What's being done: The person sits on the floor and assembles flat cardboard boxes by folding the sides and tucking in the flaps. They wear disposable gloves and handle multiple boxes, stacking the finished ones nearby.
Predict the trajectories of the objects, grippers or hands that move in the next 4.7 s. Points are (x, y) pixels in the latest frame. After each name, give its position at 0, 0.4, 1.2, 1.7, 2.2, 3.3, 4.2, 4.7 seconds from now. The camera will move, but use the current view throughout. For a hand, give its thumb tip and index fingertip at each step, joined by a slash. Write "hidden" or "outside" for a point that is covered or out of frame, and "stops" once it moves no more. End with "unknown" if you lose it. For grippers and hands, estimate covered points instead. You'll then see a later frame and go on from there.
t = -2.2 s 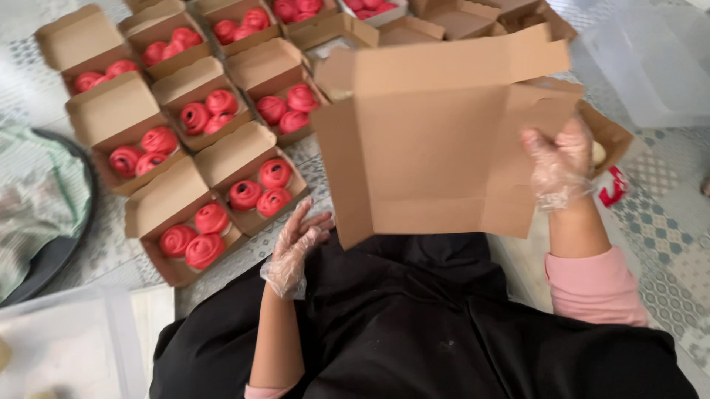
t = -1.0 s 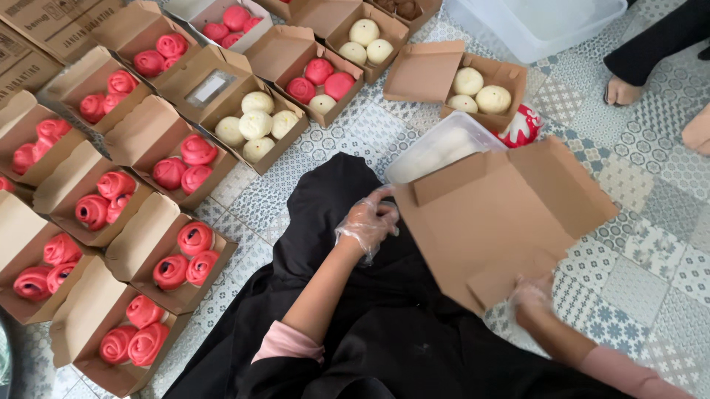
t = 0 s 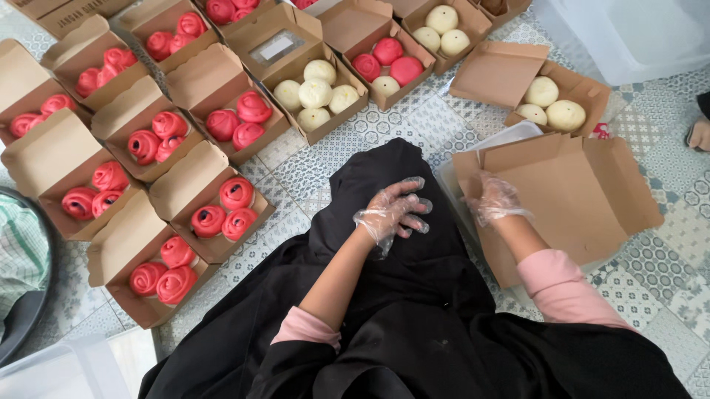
stack of flat cardboard box blanks: (555, 202) (461, 183) stops
brown folding cardboard box: (549, 199) (547, 201) (551, 181) (533, 144) (483, 36) (177, 224) (157, 243) (156, 246)
left hand: (418, 206)/(418, 189) (417, 201)/(418, 187) (402, 210)/(407, 196) (321, 211)/(326, 199) (267, 226)/(270, 214) (163, 290)/(123, 293) (234, 249)/(231, 254) (226, 255)/(223, 263)
right hand: (464, 204)/(475, 178) (482, 199)/(483, 186) (535, 160)/(545, 162) unknown

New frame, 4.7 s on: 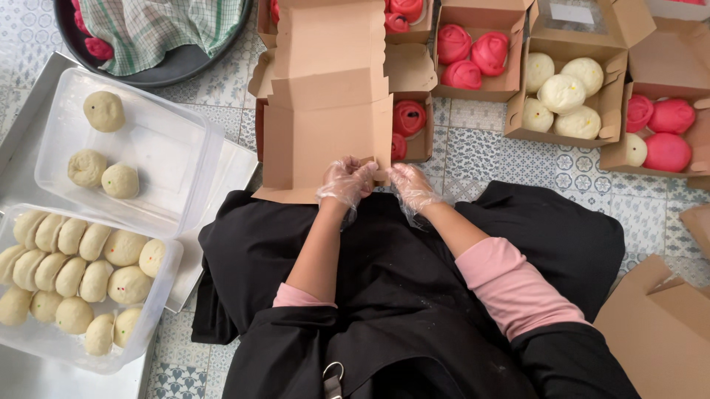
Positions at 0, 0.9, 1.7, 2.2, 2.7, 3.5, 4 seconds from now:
left hand: (375, 172)/(363, 173) (378, 183)/(372, 168) (381, 179)/(377, 171) (383, 179)/(379, 170) (388, 183)/(381, 175) (393, 185)/(386, 175) (398, 178)/(391, 169)
right hand: (388, 176)/(394, 174) (387, 176)/(394, 182) (391, 168)/(397, 178) (392, 168)/(399, 179) (389, 175)/(395, 183) (391, 178)/(392, 179) (385, 171)/(391, 151)

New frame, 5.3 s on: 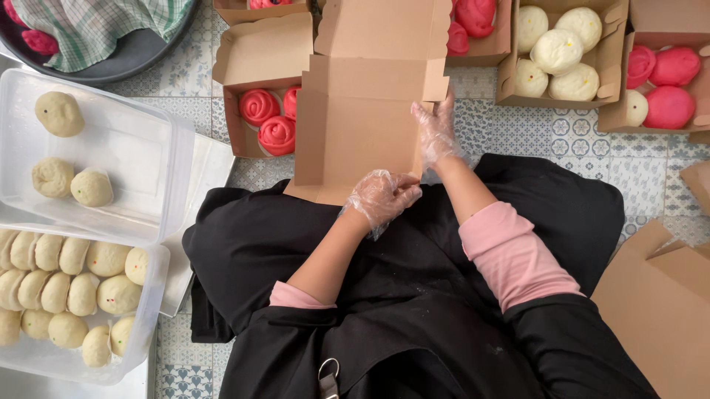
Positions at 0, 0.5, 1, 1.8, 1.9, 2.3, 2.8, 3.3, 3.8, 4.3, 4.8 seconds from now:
brown folding cardboard box: (368, 105) (358, 105) (355, 105) (350, 112) (350, 113) (349, 110) (334, 105) (301, 140) (334, 126) (450, 138) (410, 70)
left hand: (418, 202)/(419, 189) (415, 188)/(416, 183) (414, 180)/(414, 173) (452, 213)/(422, 159) (452, 213)/(421, 158) (447, 213)/(419, 160) (422, 208)/(395, 145) (319, 192)/(273, 170) (370, 237)/(369, 224) (291, 205)/(229, 168) (324, 176)/(296, 168)
right hand: (413, 104)/(444, 83) (420, 126)/(438, 82) (417, 127)/(416, 84) (419, 122)/(413, 129) (419, 120)/(416, 126) (411, 125)/(416, 118) (399, 143)/(390, 104) (330, 253)/(308, 224) (359, 208)/(362, 179) (567, 111)/(556, 125) (468, 81)/(504, 81)

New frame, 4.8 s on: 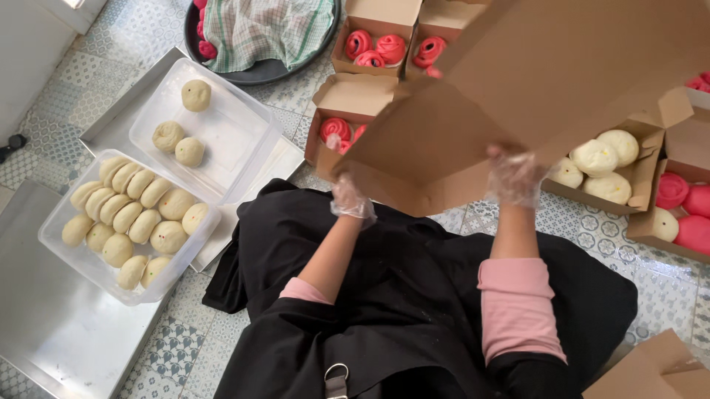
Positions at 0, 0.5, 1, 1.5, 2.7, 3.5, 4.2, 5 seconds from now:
brown folding cardboard box: (466, 122) (432, 126) (437, 139) (450, 139) (443, 129) stops
left hand: (372, 188)/(353, 176) (400, 193)/(397, 183) (402, 196)/(395, 189) (410, 195)/(404, 188) (415, 201)/(410, 202) (413, 204)/(408, 213) (409, 205)/(404, 206) (405, 200)/(400, 200)
right hand: (509, 142)/(536, 141) (389, 199)/(392, 169) (388, 212)/(400, 211) (430, 184)/(440, 195) (419, 190)/(420, 198) (408, 197)/(414, 202) (405, 200)/(409, 199) (404, 197)/(404, 200)

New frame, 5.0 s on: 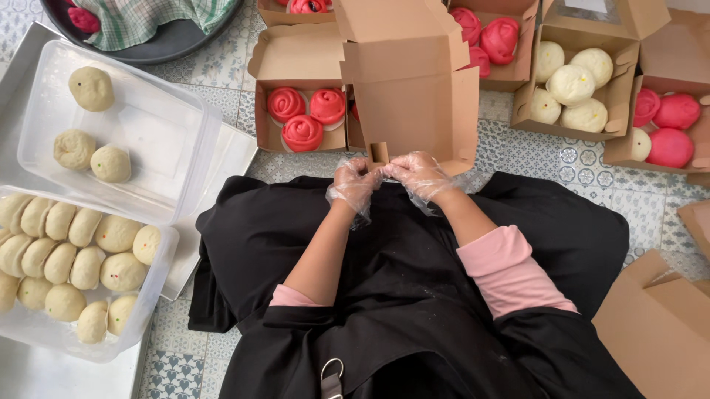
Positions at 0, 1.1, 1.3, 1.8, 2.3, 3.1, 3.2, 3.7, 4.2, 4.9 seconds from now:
brown folding cardboard box: (410, 89) (409, 88) (408, 89) (421, 87) (395, 84) (394, 80) (394, 77) (395, 66) (403, 44) (394, 61)
left hand: (384, 175)/(379, 176) (381, 166)/(379, 170) (380, 168)/(377, 171) (382, 172)/(378, 173) (371, 169)/(353, 161) (358, 166)/(352, 166) (356, 164)/(352, 166) (359, 160)/(354, 165) (364, 123)/(354, 123) (358, 160)/(355, 147)
right hand: (386, 177)/(385, 178) (390, 165)/(390, 165) (389, 170)/(386, 161) (383, 181)/(386, 167) (362, 167)/(367, 169) (360, 162)/(360, 161) (359, 162)/(360, 162) (363, 160)/(359, 156) (368, 142)/(362, 143) (364, 146)/(362, 139)

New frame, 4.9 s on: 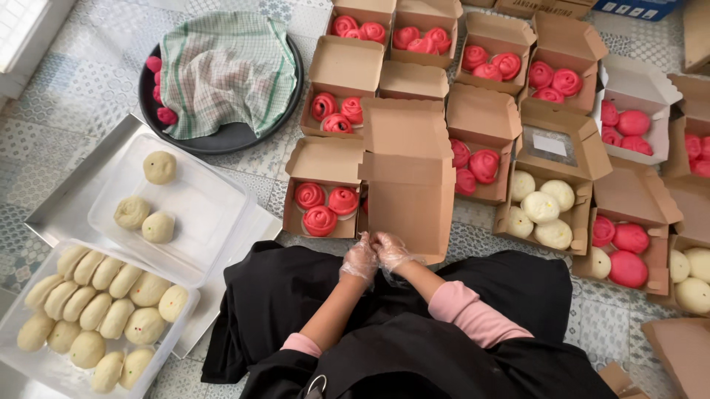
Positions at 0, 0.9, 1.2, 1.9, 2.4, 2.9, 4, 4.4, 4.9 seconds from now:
brown folding cardboard box: (407, 183) (388, 189) (386, 209) (390, 193) (393, 195) stops
left hand: (371, 257)/(370, 244) (350, 245)/(336, 235) (417, 194)/(386, 176) (419, 222)/(415, 220) (422, 229)/(420, 225) (421, 229)/(419, 228) (416, 220)/(416, 222) (417, 223)/(418, 225) (417, 228)/(417, 226)
right hand: (377, 245)/(376, 238) (412, 238)/(428, 198) (417, 244)/(421, 212) (438, 212)/(431, 203) (423, 218)/(427, 219) (422, 221)/(427, 228) (423, 220)/(427, 223) (420, 218)/(424, 224) (417, 223)/(420, 224)

